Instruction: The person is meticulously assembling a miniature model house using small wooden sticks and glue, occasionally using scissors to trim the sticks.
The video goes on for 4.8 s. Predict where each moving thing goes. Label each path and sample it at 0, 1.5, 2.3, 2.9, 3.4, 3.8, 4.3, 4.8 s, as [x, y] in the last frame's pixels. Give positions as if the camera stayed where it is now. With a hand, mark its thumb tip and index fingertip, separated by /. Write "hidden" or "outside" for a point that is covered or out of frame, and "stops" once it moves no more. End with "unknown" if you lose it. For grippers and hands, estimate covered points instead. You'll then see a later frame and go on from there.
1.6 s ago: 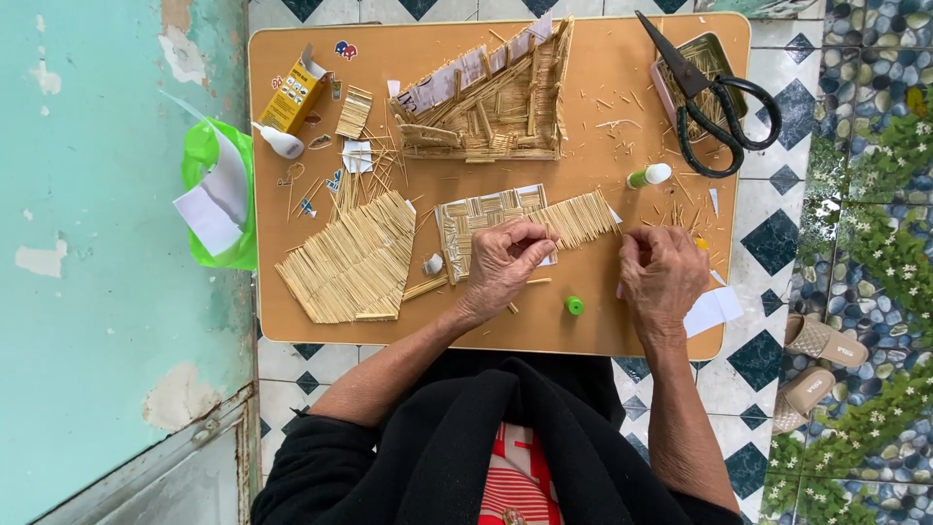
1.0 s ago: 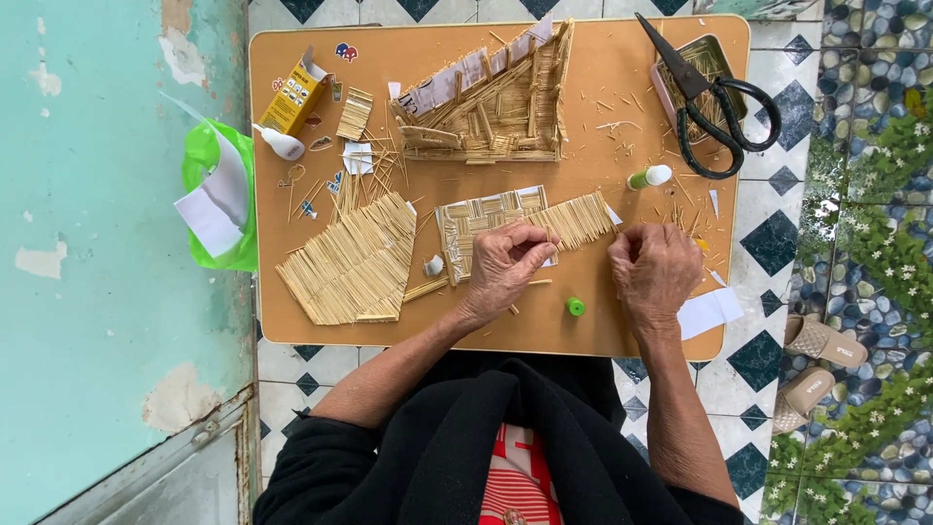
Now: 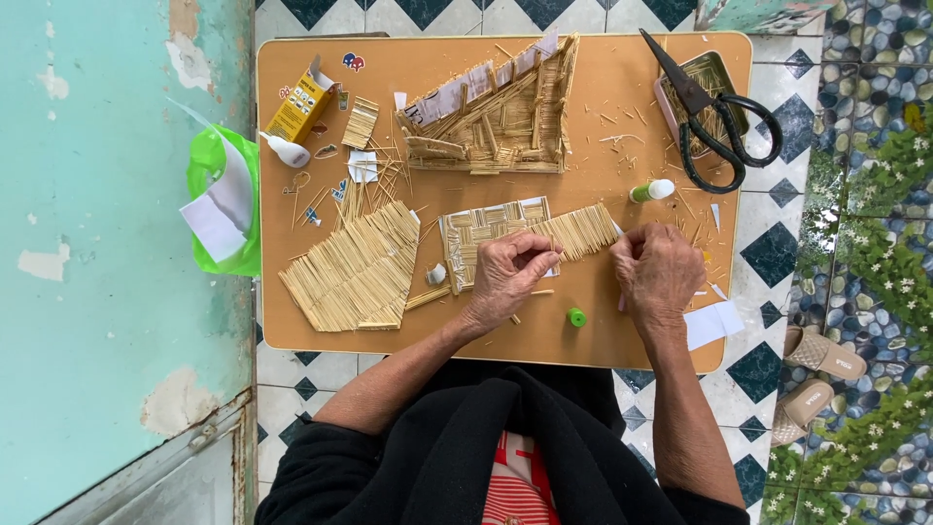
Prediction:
left hand: [560, 252]/[558, 250] [595, 254]/[589, 248] [594, 251]/[605, 241] [591, 250]/[605, 239] [591, 250]/[606, 240] [590, 249]/[600, 242] [553, 265]/[564, 256] [468, 301]/[478, 295]
right hand: [627, 242]/[633, 247] [593, 258]/[599, 260] [643, 242]/[642, 249] [635, 244]/[637, 249] [633, 245]/[638, 250] [643, 247]/[642, 252] [582, 251]/[587, 255] [411, 206]/[415, 209]

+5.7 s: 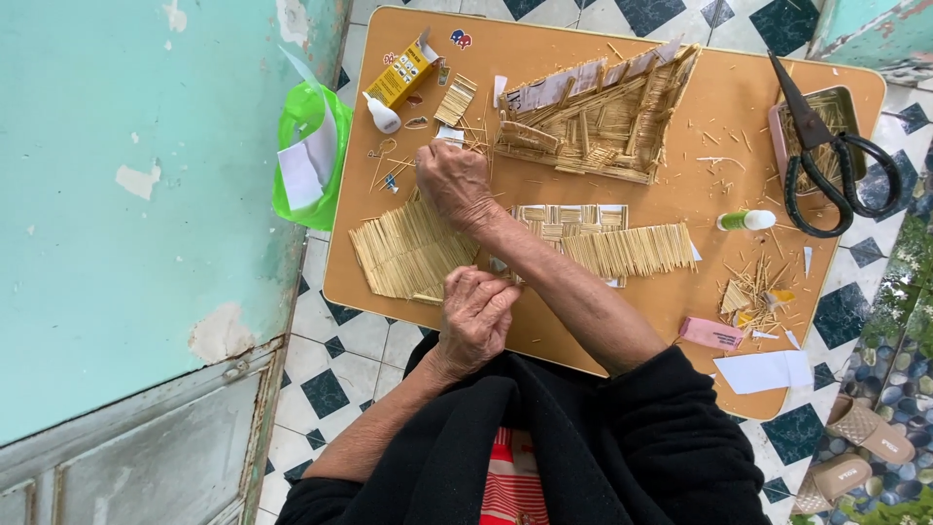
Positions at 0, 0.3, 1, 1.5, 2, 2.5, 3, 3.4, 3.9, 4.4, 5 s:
long strip of glued wooden sticks on paper: [627, 251] [627, 251] [627, 251] [627, 251] [627, 251] [627, 251] [627, 251] [627, 251] [627, 251] [595, 250] [608, 251]
left hand: [509, 298]/[521, 292] [504, 298]/[518, 291] [529, 291]/[530, 293] [654, 297]/[683, 258] [660, 294]/[680, 255] [666, 298]/[672, 257] [664, 280]/[679, 263] [616, 247]/[646, 224] [594, 243]/[628, 218] [595, 260]/[591, 235] [596, 263]/[600, 252]
right hand: [421, 151]/[430, 163] [419, 157]/[425, 166] [496, 229]/[483, 228] [715, 270]/[709, 262] [701, 262]/[697, 259] [699, 259]/[694, 261] [697, 260]/[692, 261] [718, 270]/[729, 253] [661, 285]/[676, 261] [611, 260]/[606, 232] [625, 273]/[630, 244]

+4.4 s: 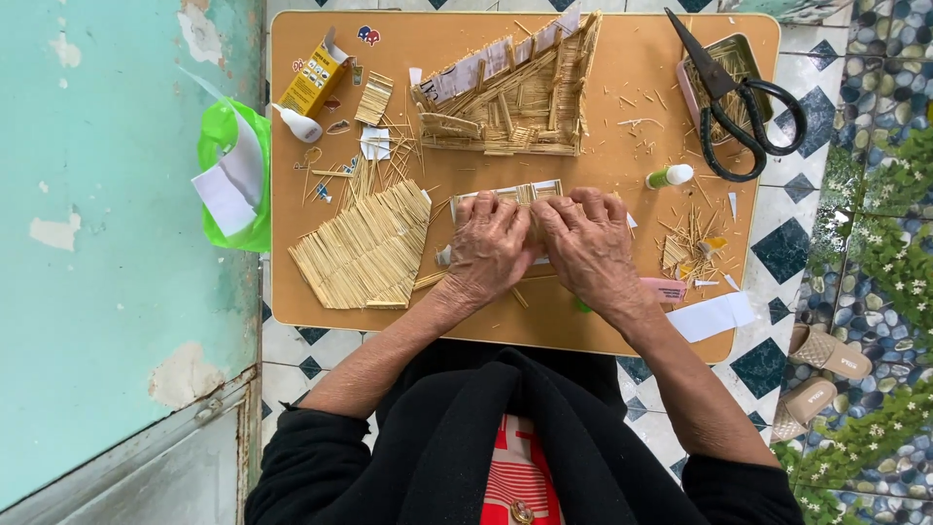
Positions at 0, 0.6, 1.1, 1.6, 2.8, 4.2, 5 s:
long strip of glued wooden sticks on paper: [536, 227] [551, 224] [552, 238] [554, 232] [572, 160] [573, 86] [581, 61]
left hand: [533, 238]/[524, 214] [535, 241]/[535, 228] [541, 253]/[545, 240] [556, 232]/[545, 237] [553, 195]/[555, 191] [553, 68]/[557, 75] [563, 41]/[570, 46]
right hand: [549, 235]/[538, 208] [564, 245]/[563, 216] [571, 235]/[581, 240] [568, 218]/[567, 200] [615, 156]/[599, 155] [605, 68]/[604, 60] [608, 48]/[618, 32]

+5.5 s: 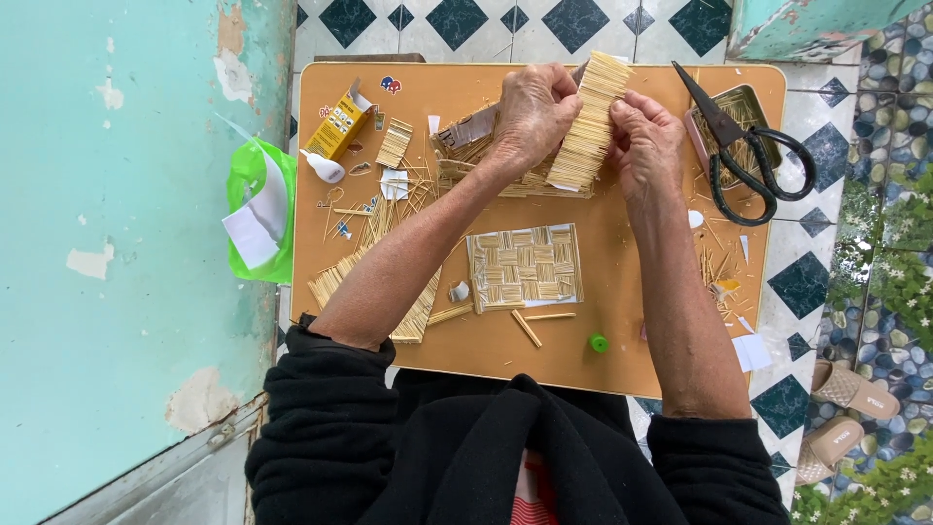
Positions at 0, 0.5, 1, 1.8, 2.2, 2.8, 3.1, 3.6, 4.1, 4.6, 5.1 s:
left hand: [571, 99]/[575, 103] [573, 99]/[575, 102] [573, 96]/[577, 99] [572, 98]/[575, 99] [573, 92]/[577, 94] [585, 102]/[574, 109] [575, 111]/[575, 113] [573, 105]/[568, 114] [573, 104]/[569, 116] [574, 122]/[570, 125] [575, 119]/[569, 124]

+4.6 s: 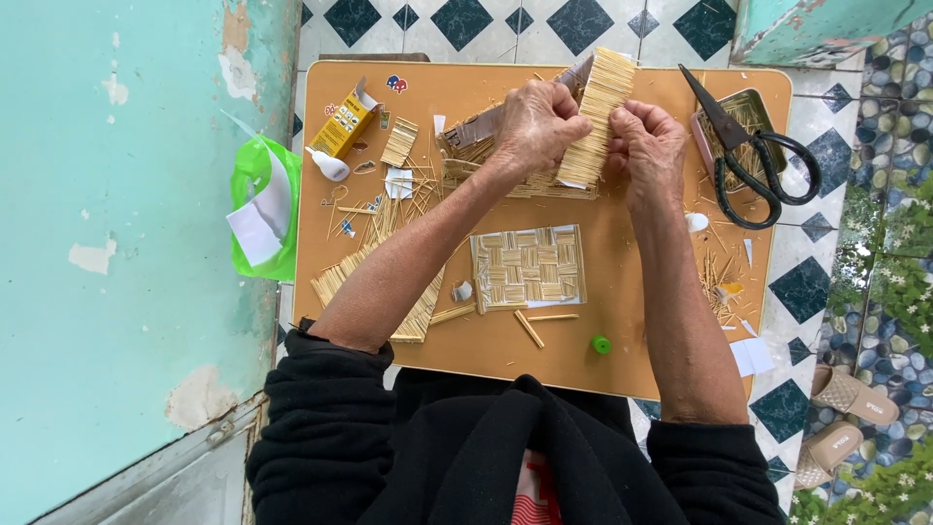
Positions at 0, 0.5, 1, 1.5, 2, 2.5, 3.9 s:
long strip of glued wooden sticks on paper: [596, 120] [596, 119] [598, 119] [601, 119] [600, 117] [598, 115] [648, 168]
left hand: [580, 125]/[577, 128] [582, 123]/[576, 127] [579, 122]/[576, 126] [582, 121]/[578, 127] [582, 120]/[576, 126] [583, 119]/[572, 126] [619, 203]/[613, 202]
right hand: [615, 109]/[615, 106] [615, 110]/[620, 105] [625, 135]/[625, 117] [589, 189]/[598, 182] [587, 170]/[589, 179] [579, 174]/[590, 177] [675, 168]/[674, 148]

